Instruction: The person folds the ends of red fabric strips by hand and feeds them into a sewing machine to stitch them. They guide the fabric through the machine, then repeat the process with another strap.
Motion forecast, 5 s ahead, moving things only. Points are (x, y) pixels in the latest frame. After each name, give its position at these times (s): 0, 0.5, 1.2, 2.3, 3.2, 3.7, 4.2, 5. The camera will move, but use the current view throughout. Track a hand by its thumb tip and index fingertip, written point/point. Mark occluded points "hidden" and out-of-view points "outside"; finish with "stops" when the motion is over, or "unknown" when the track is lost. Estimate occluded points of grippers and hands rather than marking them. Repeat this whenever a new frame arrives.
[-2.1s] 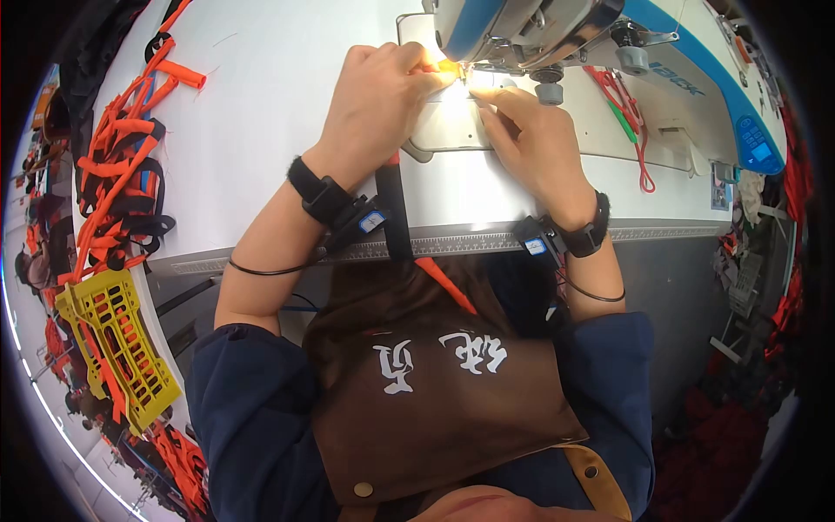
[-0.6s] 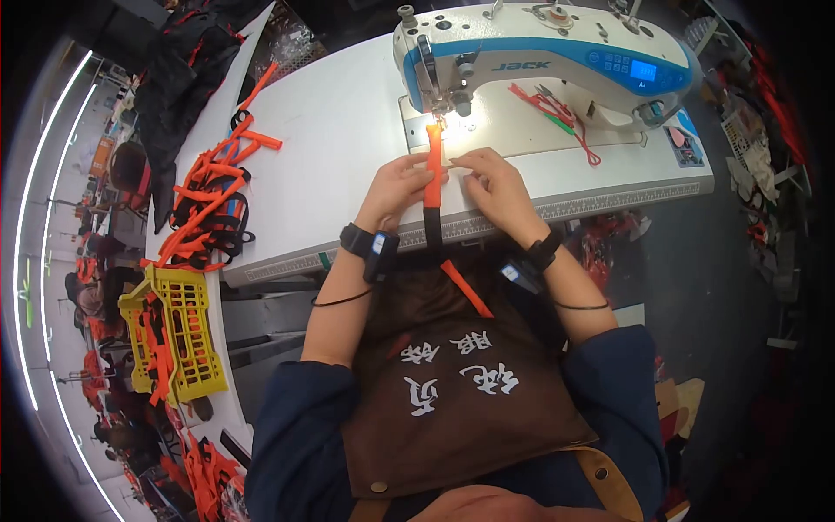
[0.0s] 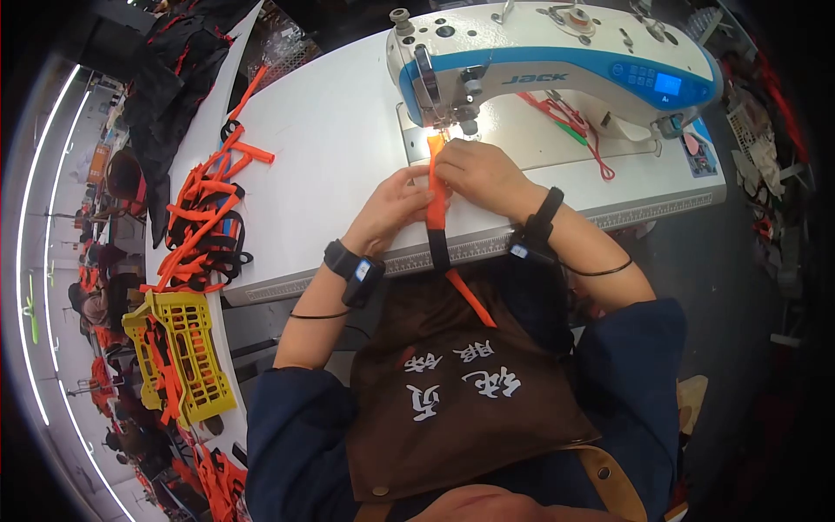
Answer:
black strap with orange-red fabric ends: (438, 247) (442, 241) (451, 242) (449, 239) (453, 242) (444, 240) (445, 233) (447, 216)
left hand: (433, 190)/(436, 171) (437, 169)/(424, 151) (435, 181)/(433, 158) (433, 164)/(431, 137) (441, 196)/(424, 166) (433, 168)/(435, 149) (440, 167)/(434, 144) (437, 141)/(421, 113)
right hand: (449, 178)/(445, 172) (464, 173)/(451, 163) (454, 178)/(447, 170) (455, 189)/(447, 178) (457, 197)/(445, 183) (457, 207)/(452, 201) (455, 200)/(452, 193) (453, 172)/(453, 170)

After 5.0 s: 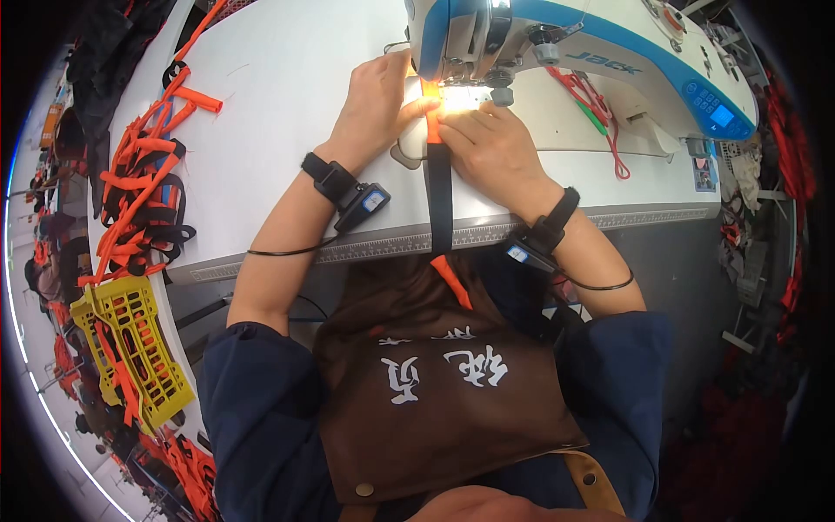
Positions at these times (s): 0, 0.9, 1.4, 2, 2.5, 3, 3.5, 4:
black strap with orange-red fabric ends: (440, 194) (445, 194) (449, 190) (444, 210) stops
left hand: (437, 99)/(421, 60) (433, 106)/(419, 71) (436, 112)/(414, 67) (440, 113)/(421, 78) (438, 120)/(422, 81) (441, 130)/(426, 85) stops
right hand: (455, 141)/(455, 140) (454, 140)/(446, 127) (455, 138)/(445, 126) (459, 173)/(450, 160) (460, 174)/(451, 161) (464, 180)/(456, 167) stops

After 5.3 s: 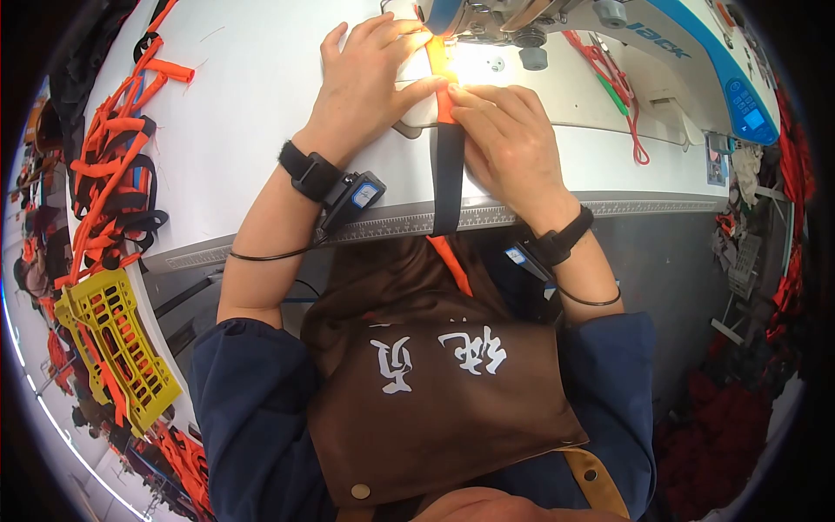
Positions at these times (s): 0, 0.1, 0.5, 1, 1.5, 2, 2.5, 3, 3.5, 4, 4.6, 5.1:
black strap with orange-red fabric ends: (447, 177) (448, 175) (448, 172) (447, 166) (450, 164) (449, 163) (450, 157) (444, 151) (443, 149) (443, 150) (443, 148) (493, 86)
left hand: (441, 81)/(419, 37) (437, 76)/(415, 34) (441, 82)/(431, 43) (440, 81)/(436, 44) (439, 77)/(432, 45) (439, 75)/(430, 54) (440, 84)/(442, 68) (436, 81)/(435, 59) (439, 77)/(438, 54) (436, 77)/(437, 54) (435, 76)/(441, 53) (418, 87)/(440, 65)
right hand: (468, 130)/(458, 111) (466, 126)/(457, 108) (466, 125)/(453, 106) (464, 125)/(452, 101) (462, 120)/(452, 95) (462, 122)/(451, 97) (462, 122)/(453, 98) (460, 120)/(453, 89) (458, 118)/(451, 85) (457, 119)/(452, 85) (458, 120)/(451, 86) (493, 131)/(492, 118)

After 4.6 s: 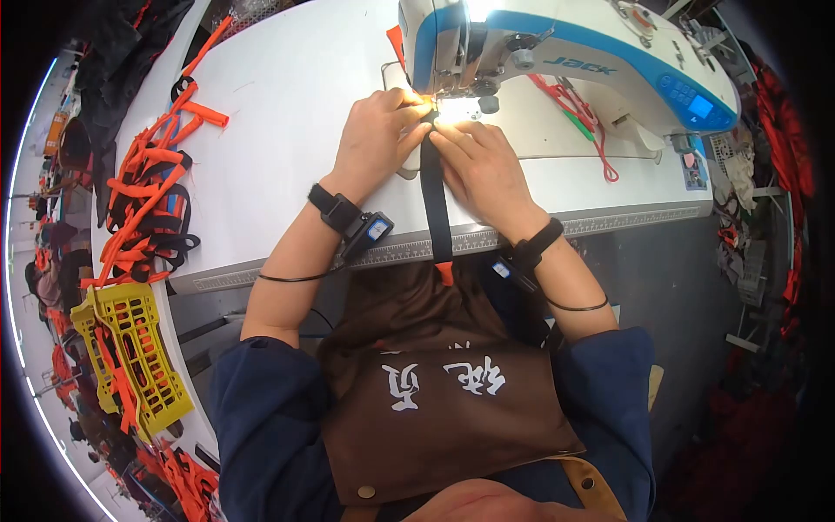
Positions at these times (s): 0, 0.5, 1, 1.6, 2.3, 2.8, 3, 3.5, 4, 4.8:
black strap with orange-red fabric ends: (433, 185) (470, 131) (514, 124) (513, 130) (515, 129) (515, 128) (515, 127) (514, 124) (439, 109) (432, 115)
left hand: (424, 127)/(428, 108) (412, 138)/(427, 119) (423, 149)/(435, 118) (439, 163)/(433, 119) (442, 157)/(432, 107) (441, 158)/(431, 107) (441, 156)/(430, 105) (442, 159)/(430, 105) (432, 163)/(431, 140) (443, 206)/(445, 189)
right hand: (444, 162)/(436, 134) (472, 168)/(471, 157) (455, 149)/(454, 121) (445, 151)/(450, 116) (446, 148)/(453, 114) (446, 148)/(453, 115) (446, 148)/(452, 114) (452, 147)/(452, 112) (453, 180)/(437, 141) (457, 233)/(456, 211)

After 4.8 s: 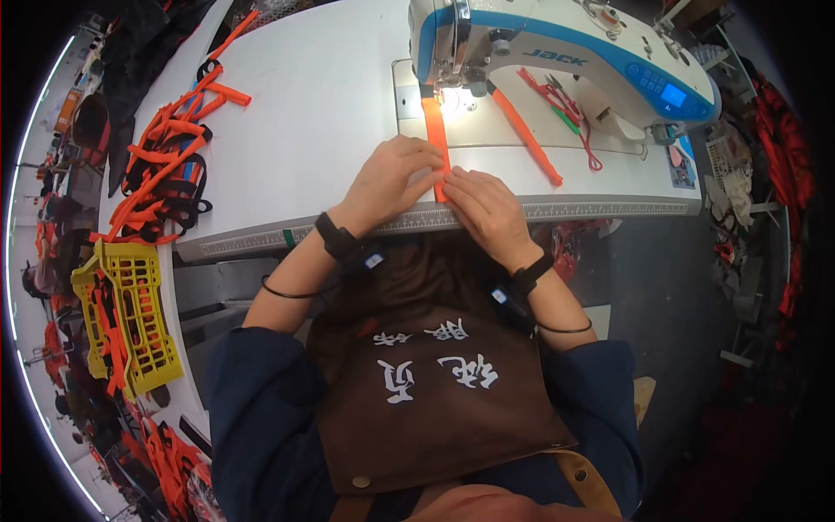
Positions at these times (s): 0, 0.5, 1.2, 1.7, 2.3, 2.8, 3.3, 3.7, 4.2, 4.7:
black strap with orange-red fabric ends: (432, 100) (430, 100) (432, 100) (431, 98) (429, 94) (426, 89) stops
left hand: (438, 179)/(440, 164) (432, 199)/(433, 190) (436, 146)/(430, 110) (434, 142)/(428, 107) (436, 147)/(433, 111) (434, 139)/(428, 101) (435, 130)/(424, 91) (435, 121)/(417, 87) (431, 110)/(421, 75) (426, 156)/(433, 128)
right hand: (450, 204)/(449, 184) (449, 202)/(449, 189) (453, 204)/(448, 194) (451, 201)/(447, 191) (445, 193)/(442, 178) (441, 187)/(439, 169) (439, 178)/(438, 157) (438, 171)/(437, 148) (436, 158)/(435, 135) (444, 153)/(437, 130)

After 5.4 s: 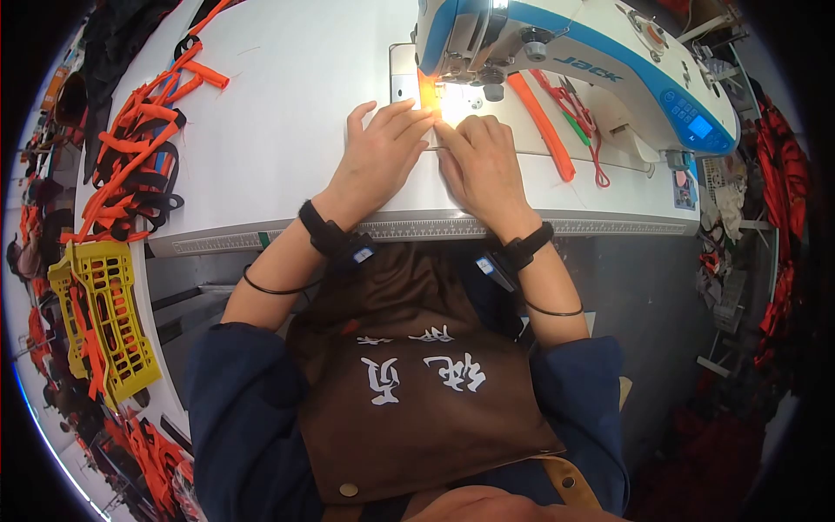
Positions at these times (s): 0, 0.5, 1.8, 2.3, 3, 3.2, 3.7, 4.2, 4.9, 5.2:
black strap with orange-red fabric ends: (428, 78) (428, 80) (426, 78) (426, 76) (522, 72) (518, 70) (393, 83) (355, 205) (453, 211) (469, 150)
left hand: (419, 146)/(432, 118) (426, 143)/(434, 109) (434, 144)/(433, 94) (434, 143)/(432, 90) (431, 132)/(434, 92) (424, 111)/(426, 94) (362, 178)/(344, 176) (431, 372)/(440, 364) (409, 215)/(411, 216) (415, 145)/(416, 137)
right hand: (444, 152)/(439, 124) (451, 143)/(451, 116) (452, 141)/(451, 113) (453, 142)/(451, 112) (457, 146)/(461, 133) (458, 146)/(463, 140) (415, 177)/(413, 155) (354, 213)/(346, 209) (498, 209)/(503, 231) (500, 137)/(493, 116)

